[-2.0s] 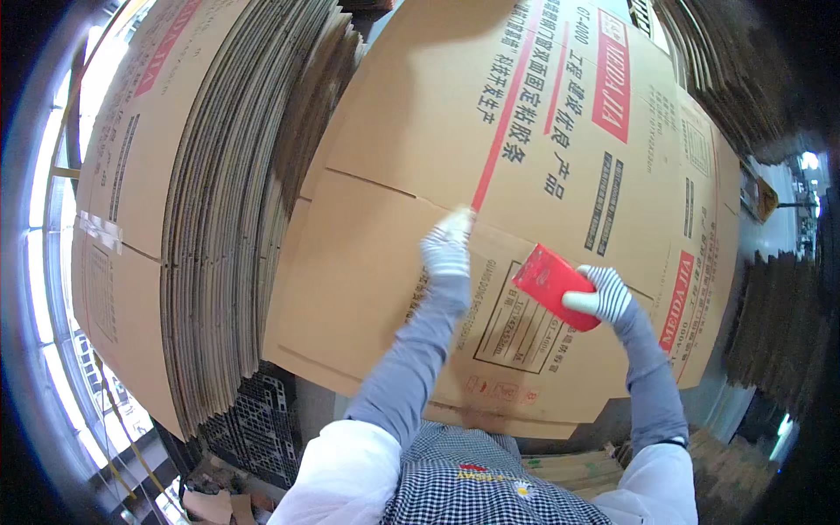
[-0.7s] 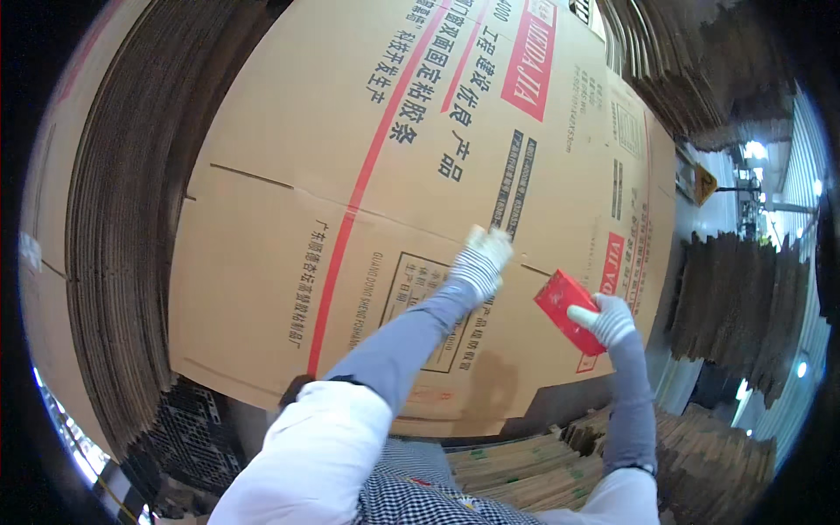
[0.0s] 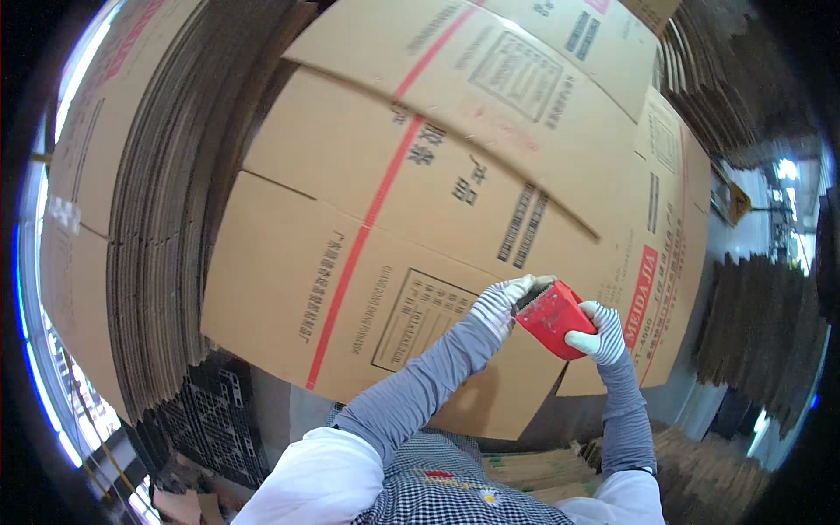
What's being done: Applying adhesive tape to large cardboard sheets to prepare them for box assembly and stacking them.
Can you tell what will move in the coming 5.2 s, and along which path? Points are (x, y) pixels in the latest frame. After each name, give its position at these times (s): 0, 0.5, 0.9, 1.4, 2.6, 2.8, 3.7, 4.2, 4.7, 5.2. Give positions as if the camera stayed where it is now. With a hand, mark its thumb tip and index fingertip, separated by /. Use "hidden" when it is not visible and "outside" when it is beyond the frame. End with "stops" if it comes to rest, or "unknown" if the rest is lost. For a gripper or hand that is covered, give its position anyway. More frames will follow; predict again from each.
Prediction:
red tape dispenser: (555, 319) (473, 274) (475, 262) (584, 295) (546, 395) (553, 416) (398, 448) (274, 442) (169, 385) (216, 409)
pair of flat printed cardboard boxes: (433, 184) (433, 184) (433, 184) (433, 184) (478, 172) (446, 195) (53, 218) (88, 182) (92, 169) (90, 127)
left hand: (531, 279)/(549, 281) (330, 202)/(326, 196) (342, 194)/(351, 195) (339, 197)/(352, 197) (322, 370)/(326, 370) (342, 387)/(347, 371) (148, 465)/(136, 445) (113, 373)/(120, 365) (118, 376)/(120, 367) (156, 401)/(159, 393)
right hand: (567, 338)/(575, 319) (472, 275)/(486, 267) (478, 263)/(497, 263) (543, 309)/(564, 299) (522, 391)/(531, 392) (547, 412)/(536, 398) (233, 488)/(226, 457) (272, 453)/(276, 433) (172, 407)/(179, 380) (224, 436)/(231, 403)

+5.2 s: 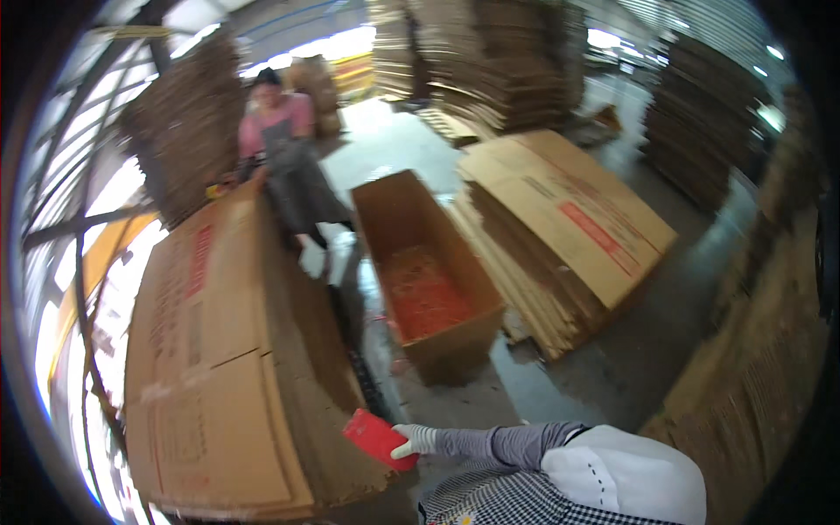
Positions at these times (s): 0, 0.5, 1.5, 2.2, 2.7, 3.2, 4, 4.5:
red tape dispenser: (378, 438) (605, 383) (627, 394) (638, 386) (634, 353) (653, 332) (677, 302) (670, 292)
pair of flat printed cardboard boxes: (571, 210) (571, 210) (625, 218) (635, 215) (643, 191) (611, 203) (606, 236) (601, 243)
left hand: (312, 517)/(313, 516) (515, 350)/(516, 353) (575, 266)/(576, 271) (601, 287)/(603, 293) (609, 295)/(602, 292) (612, 293)/(597, 297) (612, 313)/(616, 322) (614, 288)/(619, 289)
right hand: (393, 453)/(389, 436) (608, 378)/(603, 380) (636, 394)/(627, 400) (643, 382)/(636, 390) (645, 344)/(639, 348) (665, 286)/(653, 289) (680, 295)/(675, 301) (675, 287)/(669, 292)

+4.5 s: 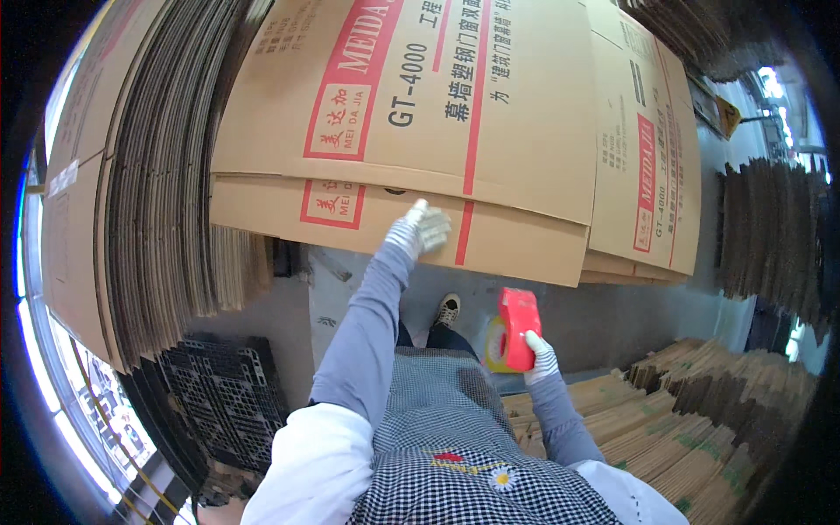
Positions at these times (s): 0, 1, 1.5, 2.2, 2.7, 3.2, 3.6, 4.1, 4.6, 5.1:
red tape dispenser: (517, 328) (408, 275) (515, 297) (569, 332) (587, 349) (573, 350) (531, 363) (427, 367) (388, 343) (431, 352)
pair of flat printed cardboard boxes: (420, 85) (375, 87) (385, 92) (391, 85) (417, 96) (411, 78) (388, 98) (342, 155) (342, 155) (373, 136)
left hand: (417, 203)/(439, 216) (288, 225)/(280, 237) (275, 229)/(283, 242) (348, 222)/(311, 220) (470, 254)/(473, 249) (370, 190)/(375, 195) (367, 218)/(368, 235) (362, 352)/(411, 331) (270, 291)/(268, 285) (257, 272)/(265, 275)
right hand: (531, 337)/(521, 325) (402, 285)/(436, 268) (508, 299)/(535, 297) (564, 344)/(586, 335) (586, 352)/(597, 348) (584, 354)/(581, 350) (550, 373)/(540, 353) (442, 388)/(444, 356) (394, 359)/(418, 327) (439, 371)/(465, 346)

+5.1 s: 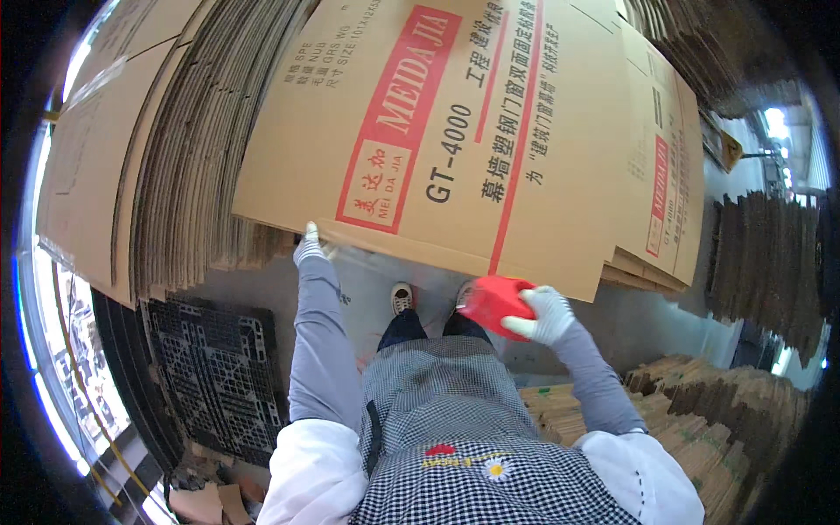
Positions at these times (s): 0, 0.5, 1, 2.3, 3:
red tape dispenser: (499, 306) (565, 291) (561, 239) (544, 245) hidden
pair of flat printed cardboard boxes: (446, 112) (453, 104) (475, 80) stops
left hand: (313, 221)/(316, 228) (307, 223)/(319, 226) (370, 208)/(334, 210) (298, 230)/(308, 223) (341, 225)/(358, 226)
right hand: (508, 322)/(527, 303) (563, 303)/(580, 292) (547, 265)/(568, 241) (532, 268)/(548, 258) unknown

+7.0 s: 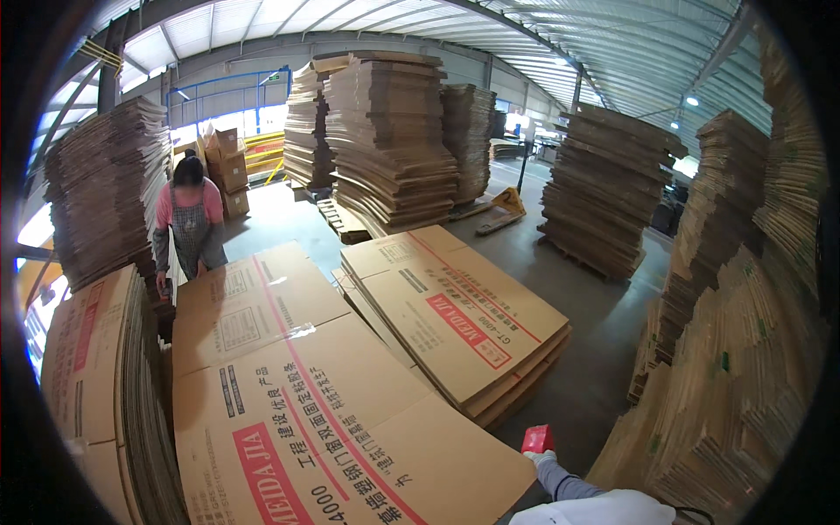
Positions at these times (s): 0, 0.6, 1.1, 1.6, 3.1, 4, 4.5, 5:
red tape dispenser: (535, 441) (540, 431) (530, 454) (542, 464) (535, 463) (315, 419) (274, 396) (289, 378)
pair of flat printed cardboard boxes: (308, 407) (308, 407) (266, 382) (285, 361) (282, 377) (269, 388) stops
right hand: (527, 452)/(531, 451) (526, 444)/(534, 437) (519, 457)/(533, 451) (528, 467)/(546, 469) (530, 464)/(533, 462) (324, 422)/(319, 422) (284, 402)/(274, 388) (282, 377)/(298, 372)

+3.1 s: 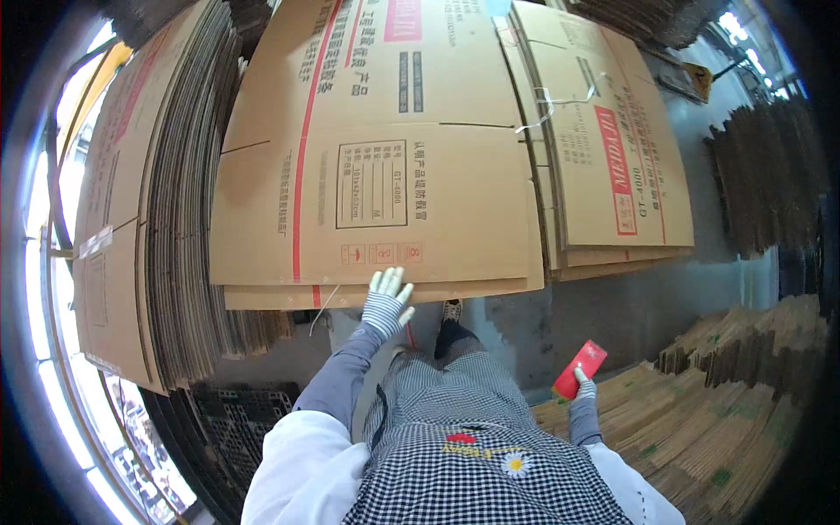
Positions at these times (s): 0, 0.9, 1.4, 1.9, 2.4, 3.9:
red tape dispenser: (579, 369) (403, 212) (356, 155) (390, 126) (476, 123) (364, 157)
pair of flat printed cardboard boxes: (381, 118) (359, 127) stops
left hand: (411, 315)/(411, 286) (296, 233)/(317, 234) (316, 136)/(347, 130) (277, 147)/(260, 150) (289, 146)/(297, 145) (335, 150)/(344, 152)
right hand: (576, 368)/(578, 365) (416, 228)/(408, 214) (368, 171)/(361, 143) (381, 122)/(405, 120) (464, 121)/(481, 119) (368, 153)/(381, 149)

